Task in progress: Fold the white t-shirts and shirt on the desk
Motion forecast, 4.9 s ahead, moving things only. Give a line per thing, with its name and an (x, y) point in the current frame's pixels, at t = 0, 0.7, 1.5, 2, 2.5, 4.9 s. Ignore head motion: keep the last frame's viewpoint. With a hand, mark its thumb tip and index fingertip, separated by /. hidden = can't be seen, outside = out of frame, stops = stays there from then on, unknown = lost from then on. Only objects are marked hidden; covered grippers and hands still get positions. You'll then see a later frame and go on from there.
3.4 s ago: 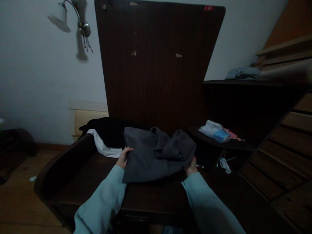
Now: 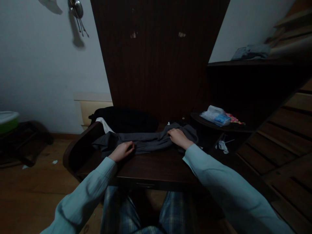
gray shirt: (146, 141) (150, 140) (146, 155) (146, 165) (137, 108) (129, 117)
black t-shirt with pale print: (193, 133) (193, 133) (193, 133) (193, 133) (193, 133) (134, 155)
left hand: (134, 148)/(134, 150) (106, 136)/(109, 133) (109, 164)/(112, 144) (96, 177)/(99, 176) (87, 106)/(78, 94) unknown
right hand: (171, 136)/(167, 137) (182, 124)/(183, 125) (184, 157)/(178, 139) (187, 149)/(185, 148) (169, 107)/(168, 96) (146, 148)/(149, 153)

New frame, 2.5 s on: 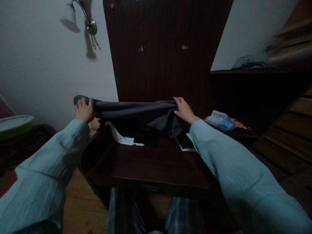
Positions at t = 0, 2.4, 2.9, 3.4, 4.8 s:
gray shirt: (144, 112) (136, 120) stops
black t-shirt with pale print: (185, 141) (145, 154) (150, 148) (158, 157) (152, 151)
right hand: (174, 111)/(172, 101) (152, 151)/(155, 156) (188, 141)/(186, 144) (187, 141)/(189, 140) (171, 146)/(171, 146)

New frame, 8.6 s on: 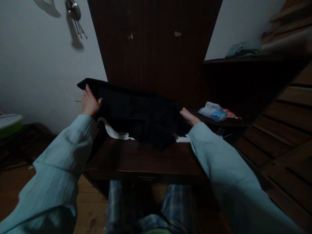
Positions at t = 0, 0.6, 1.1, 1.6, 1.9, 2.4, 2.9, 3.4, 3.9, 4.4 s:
black t-shirt with yellow and white graphic: (183, 130) (185, 128) (170, 134) (152, 140) (156, 139) (154, 153) (157, 147) (161, 146) (158, 146) (162, 142)
left hand: (104, 101)/(89, 90) (134, 136)/(133, 129) (141, 141)/(141, 134) (139, 138)/(142, 139) (145, 141)/(145, 142) (147, 144)/(146, 143) (137, 142)/(135, 142) (150, 151)/(150, 144) (148, 148)/(150, 148) (149, 149)/(150, 150)

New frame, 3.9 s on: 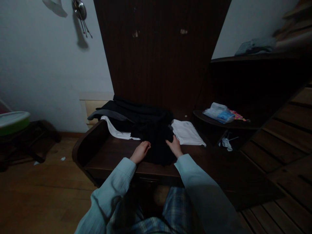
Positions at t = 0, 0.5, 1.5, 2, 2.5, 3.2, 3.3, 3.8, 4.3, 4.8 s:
black t-shirt with yellow and white graphic: (160, 147) (165, 143) (157, 142) (156, 150) (151, 153) (151, 153) (151, 152) (155, 154) (152, 150) (155, 147)
left hand: (150, 148)/(152, 148) (151, 149)/(152, 151) (136, 143)/(136, 139) (102, 138)/(99, 135) (124, 155)/(124, 152) (120, 157)/(119, 157) (120, 157)/(119, 156) (116, 152)/(117, 152) (98, 130)/(95, 129) (112, 134)/(112, 135)
right hand: (166, 140)/(169, 136) (178, 134)/(176, 133) (188, 134)/(185, 132) (202, 137)/(209, 134) (179, 146)/(178, 144) (179, 141)/(180, 143) (180, 139)/(181, 141) (190, 130)/(192, 131) (195, 123)/(197, 123) (197, 135)/(198, 133)

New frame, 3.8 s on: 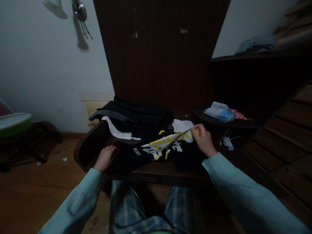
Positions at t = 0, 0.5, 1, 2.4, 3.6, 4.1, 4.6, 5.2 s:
black t-shirt with yellow and white graphic: (156, 153) (153, 149) (157, 146) (145, 119) (135, 113) stops
white t-shirt: (183, 125) (183, 125) (183, 125) (183, 125) (192, 127) (197, 132) (166, 154) (166, 154)
left hand: (118, 152)/(118, 152) (100, 130)/(97, 129) (114, 134)/(114, 135) (100, 119)/(96, 113) (140, 142)/(142, 141) (144, 144)/(145, 142) (146, 143)/(146, 139) (148, 143)/(149, 144)
right hand: (191, 129)/(193, 130) (196, 123)/(198, 122) (198, 134)/(199, 133) (180, 118)/(178, 110) (198, 130)/(192, 129) (194, 131)/(185, 133) (163, 145)/(162, 152) (165, 145)/(163, 150)

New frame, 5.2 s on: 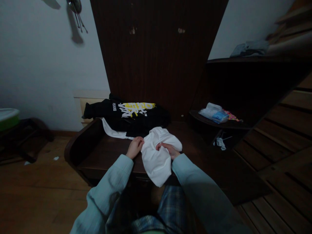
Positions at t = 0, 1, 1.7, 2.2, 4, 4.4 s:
white t-shirt: (160, 154) (163, 154) (163, 149) (150, 142) (162, 151) (158, 152)
left hand: (143, 142)/(144, 143) (145, 145)/(144, 140) (129, 134)/(130, 135) (123, 135)/(125, 132) (117, 138)/(118, 138) (118, 142)/(120, 139)
right hand: (159, 144)/(158, 149) (160, 147)/(163, 144) (188, 137)/(187, 139) (193, 133)/(193, 131) unknown

